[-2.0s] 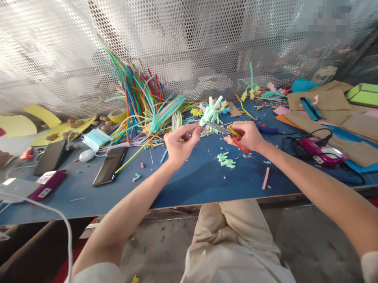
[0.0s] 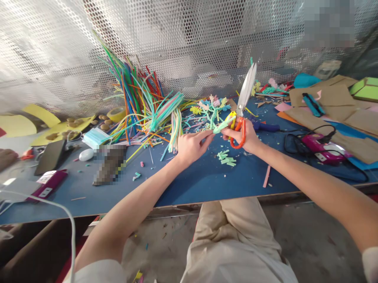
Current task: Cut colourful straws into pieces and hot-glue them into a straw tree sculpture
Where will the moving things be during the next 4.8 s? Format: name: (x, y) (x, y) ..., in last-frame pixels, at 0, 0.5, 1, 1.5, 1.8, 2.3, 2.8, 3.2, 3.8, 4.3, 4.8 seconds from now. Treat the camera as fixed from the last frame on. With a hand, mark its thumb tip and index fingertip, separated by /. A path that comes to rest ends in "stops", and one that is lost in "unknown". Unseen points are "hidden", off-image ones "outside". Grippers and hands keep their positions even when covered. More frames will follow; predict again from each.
scissors with red and yellow handles: (240, 110) (240, 111) (242, 109) (238, 110) (242, 108) (236, 111) (237, 111) (235, 112) (237, 112) (239, 119) (239, 126)
right hand: (220, 133)/(227, 128) (219, 133)/(229, 128) (223, 129)/(233, 124) (220, 133)/(229, 128) (224, 128)/(232, 124) (221, 132)/(229, 128) (220, 131)/(228, 128) (219, 131)/(228, 129) (229, 122)/(236, 122) (242, 123)/(242, 115) (231, 125)/(230, 127)

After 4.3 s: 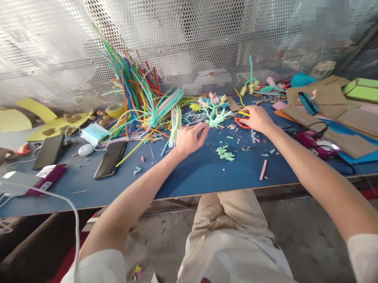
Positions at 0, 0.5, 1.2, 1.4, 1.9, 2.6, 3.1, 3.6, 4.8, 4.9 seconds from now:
mint green straw branch on a stick: (218, 119) (217, 119) (222, 124) (222, 125) (219, 127) stops
left hand: (207, 128)/(208, 128) (207, 129)/(209, 128) (212, 132)/(212, 129) stops
right hand: (240, 120)/(240, 113) (229, 121)/(228, 123) (224, 129)/(221, 123) (223, 128)/(221, 126) (221, 129)/(221, 131) (222, 130)/(220, 130) (218, 131)/(218, 132) (220, 130)/(220, 131) (221, 129)/(221, 130) (222, 130)/(221, 127)

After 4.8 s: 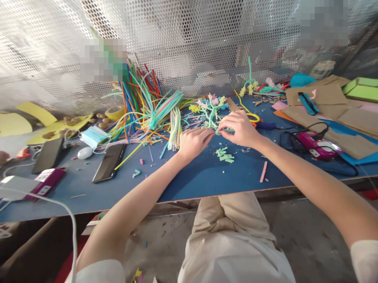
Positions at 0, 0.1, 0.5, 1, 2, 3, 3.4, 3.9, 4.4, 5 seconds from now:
scissors with red and yellow handles: (236, 122) (236, 122) (236, 122) (234, 120) (237, 108) (233, 117) stops
mint green straw branch on a stick: (219, 131) (218, 129) (221, 128) (214, 122) (198, 105) (203, 110) stops
left hand: (213, 135)/(213, 134) (212, 134)/(213, 132) (209, 130)/(210, 130) (202, 127)/(203, 124) (194, 120)/(196, 122) (196, 123)/(200, 124) (197, 124)/(201, 123) (196, 124)/(199, 126) (195, 124)/(199, 126) (193, 123)/(196, 125)
right hand: (220, 131)/(220, 132) (221, 132)/(220, 129) (231, 123)/(227, 119) (243, 124)/(239, 117) (233, 119)/(241, 113) (230, 126)/(237, 114) (231, 127)/(236, 115) (232, 125)/(238, 115) (235, 124)/(239, 115) (237, 124)/(241, 116)

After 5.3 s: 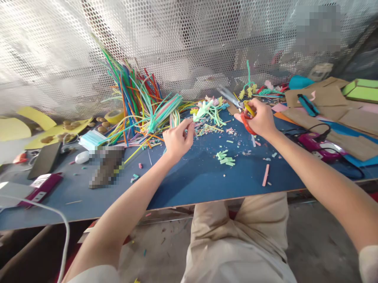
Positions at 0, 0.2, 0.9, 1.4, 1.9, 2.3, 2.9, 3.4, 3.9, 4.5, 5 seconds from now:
scissors with red and yellow handles: (241, 108) (239, 116) (232, 126) (232, 126) (232, 126) (232, 126) (232, 126) (232, 126) (232, 126) (231, 127) (235, 108)
mint green straw branch on a stick: (204, 111) (214, 121) (216, 129) (216, 135) (213, 141) (216, 141) (216, 139) (216, 136) (216, 131) (214, 125) (196, 108)
left hand: (192, 125)/(195, 126) (198, 129)/(201, 126) (203, 134)/(205, 136) (203, 137)/(204, 141) (212, 142)/(214, 137) (213, 141)/(213, 141) (212, 137)/(212, 137) (210, 138)/(209, 133) (206, 135)/(207, 135) (203, 131)/(204, 130) (190, 120)/(192, 120)
right hand: (237, 117)/(245, 113) (238, 122)/(244, 116) (227, 131)/(228, 131) (224, 136)/(228, 139) (220, 141)/(225, 144) (220, 143)/(225, 144) (221, 141)/(226, 143) (222, 138)/(226, 140) (225, 129)/(226, 132) (237, 132)/(233, 122) (231, 122)/(240, 115)

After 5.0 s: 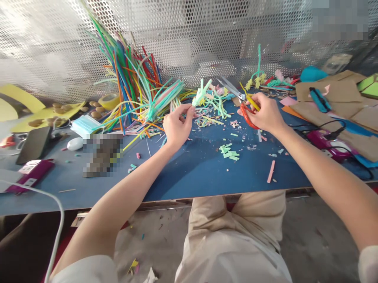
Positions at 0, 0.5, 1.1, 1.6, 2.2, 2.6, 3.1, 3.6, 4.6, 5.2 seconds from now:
scissors with red and yellow handles: (243, 98) (234, 113) (233, 114) (233, 113) (234, 115) (256, 108) (236, 131) (239, 124) (235, 114) (231, 116)
mint green straw branch on a stick: (201, 94) (202, 95) (207, 98) (208, 97) (207, 98) (206, 98) (220, 118) (218, 115) (204, 97) (206, 98)
left hand: (193, 108)/(195, 109) (194, 108)/(196, 110) (199, 112)/(200, 114) (199, 112)/(201, 114) (199, 111)/(200, 114) (196, 112)/(199, 113) (207, 123)/(210, 122) (202, 120)/(204, 119) (195, 112)/(195, 111) (200, 114)/(198, 112)
right hand: (237, 113)/(248, 106) (235, 125)/(241, 116) (232, 126)/(236, 117) (233, 124)/(241, 121) (233, 125)/(250, 125) (240, 112)/(249, 113) (237, 122)/(236, 123) (233, 120)/(240, 120) (229, 126)/(244, 120) (224, 127)/(242, 125)

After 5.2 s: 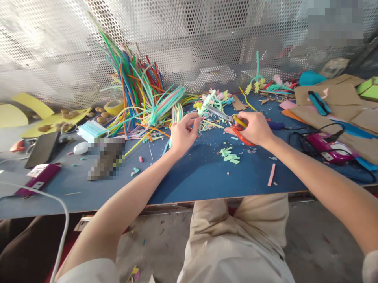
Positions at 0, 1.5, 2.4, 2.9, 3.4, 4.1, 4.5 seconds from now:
scissors with red and yellow handles: (231, 120) (245, 107) (238, 119) (236, 122) (237, 120) stops
mint green straw branch on a stick: (207, 103) (207, 100) (222, 127) (224, 129) (226, 133) (225, 129) (223, 126)
left hand: (200, 118)/(199, 117) (201, 115)/(200, 113) (207, 130)/(211, 127) (211, 131)/(215, 129) (211, 133)/(217, 131) (213, 130)/(214, 130) (212, 129)/(213, 128)
right hand: (224, 131)/(242, 128) (240, 118)/(254, 119) (230, 128)/(241, 121) (229, 130)/(240, 125) (228, 129)/(241, 123) stops

